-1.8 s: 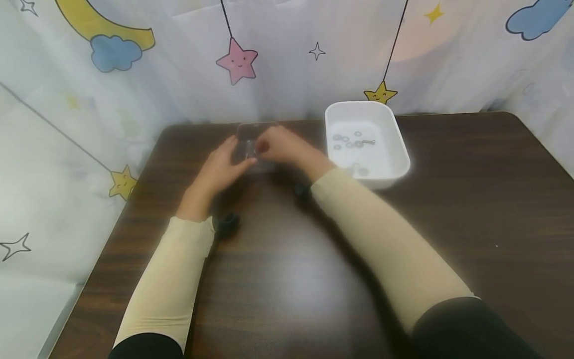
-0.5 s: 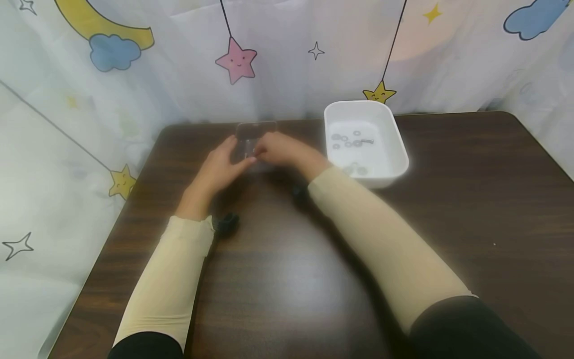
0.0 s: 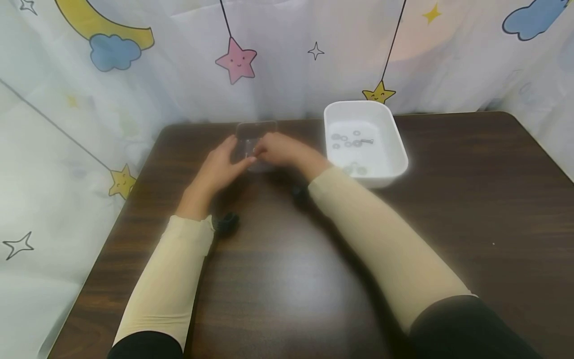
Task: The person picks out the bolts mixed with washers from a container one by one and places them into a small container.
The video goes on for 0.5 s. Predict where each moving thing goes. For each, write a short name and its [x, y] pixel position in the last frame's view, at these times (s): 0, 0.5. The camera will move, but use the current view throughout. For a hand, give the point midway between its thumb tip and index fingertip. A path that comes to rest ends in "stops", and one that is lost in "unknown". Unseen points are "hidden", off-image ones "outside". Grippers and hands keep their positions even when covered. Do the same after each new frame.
right hand: [256, 159] [258, 145]

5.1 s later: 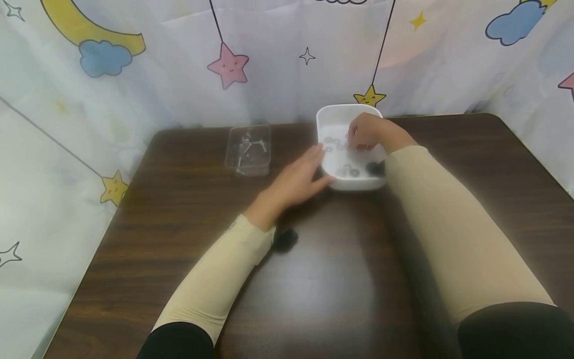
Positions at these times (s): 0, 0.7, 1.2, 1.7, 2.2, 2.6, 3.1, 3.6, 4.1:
small silver bolt: hidden hidden hidden hidden hidden [323, 115] [298, 121] [272, 123] [256, 143]
right hand: [355, 144] [357, 151] [349, 140] [351, 138] [337, 122] [326, 116] [302, 124] [275, 125] [262, 139]

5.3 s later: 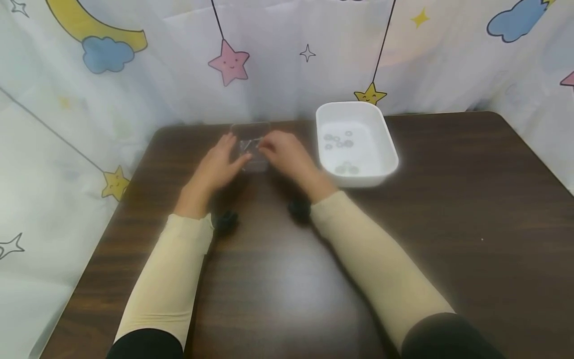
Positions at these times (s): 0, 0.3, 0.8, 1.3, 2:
small silver bolt: [257, 142] [254, 148] [255, 151] [254, 154] hidden

